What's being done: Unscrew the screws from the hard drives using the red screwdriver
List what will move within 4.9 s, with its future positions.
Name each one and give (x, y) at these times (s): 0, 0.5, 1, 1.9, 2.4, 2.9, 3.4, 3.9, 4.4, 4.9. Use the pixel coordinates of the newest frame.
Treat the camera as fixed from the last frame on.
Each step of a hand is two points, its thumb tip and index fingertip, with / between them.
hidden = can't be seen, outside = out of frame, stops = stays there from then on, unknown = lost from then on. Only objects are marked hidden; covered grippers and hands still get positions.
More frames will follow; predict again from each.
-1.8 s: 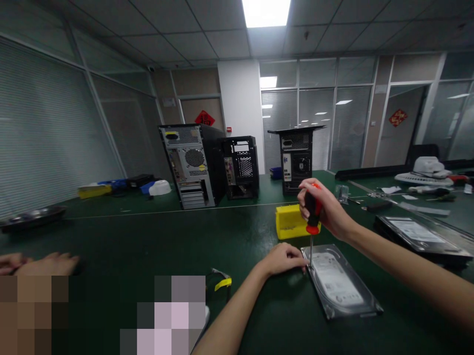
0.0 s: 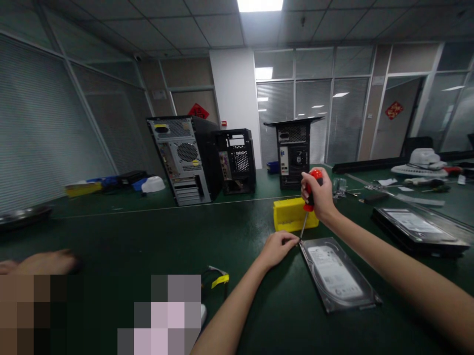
red and black screwdriver: (310, 204) (308, 204) (308, 205) (302, 203) stops
right hand: (306, 174)/(312, 175) (304, 175)/(308, 176) (304, 176)/(306, 176) (301, 174)/(298, 175) (302, 174)/(299, 175) (303, 170)/(296, 175) (292, 172)/(287, 177) (298, 178)/(295, 177) (300, 178)/(290, 176) (293, 181)/(287, 179)

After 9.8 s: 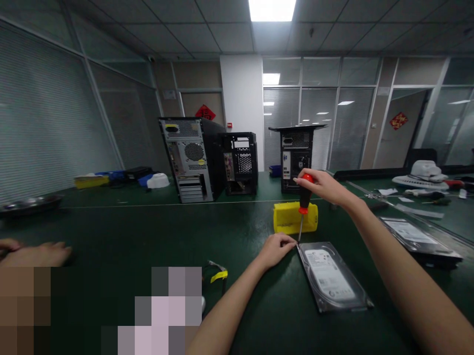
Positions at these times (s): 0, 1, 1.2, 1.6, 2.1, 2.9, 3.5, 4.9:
right hand: (298, 182)/(299, 185) (299, 181)/(300, 184) (300, 181)/(300, 184) (299, 182)/(301, 185) (298, 181)/(299, 185) (299, 181)/(298, 185) (300, 179)/(293, 177) (298, 182)/(295, 183)

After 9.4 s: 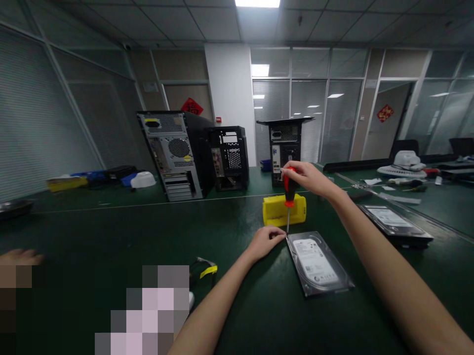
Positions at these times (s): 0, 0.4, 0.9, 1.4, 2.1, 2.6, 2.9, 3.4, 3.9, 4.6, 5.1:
left hand: (285, 236)/(287, 236) (286, 236)/(287, 234) (285, 235)/(288, 235) (285, 234)/(287, 234) (282, 236)/(285, 220) (281, 239)/(287, 224) (283, 239)/(286, 221) (286, 235)/(286, 224) (286, 234)/(287, 228) stops
right hand: (285, 172)/(283, 177) (288, 172)/(282, 177) (282, 174)/(284, 177) (283, 170)/(283, 163) (290, 161)/(287, 168) (293, 162)/(284, 169) (292, 165)/(289, 173) (290, 165)/(282, 169) (284, 166)/(278, 172) (281, 170)/(277, 173) (286, 171)/(283, 174)

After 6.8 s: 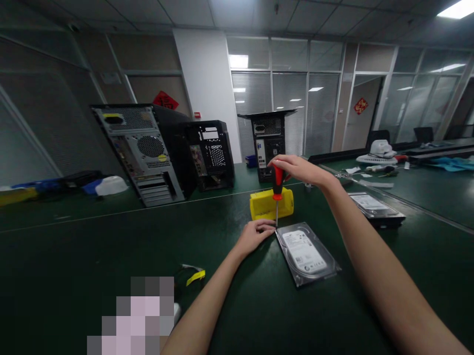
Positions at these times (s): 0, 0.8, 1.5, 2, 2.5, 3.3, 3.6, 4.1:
right hand: (275, 163)/(271, 172) (271, 162)/(271, 173) (269, 164)/(271, 174) (272, 161)/(269, 170) (265, 163)/(259, 171) (263, 165)/(262, 170) (272, 162)/(266, 166) (261, 172)/(259, 166)

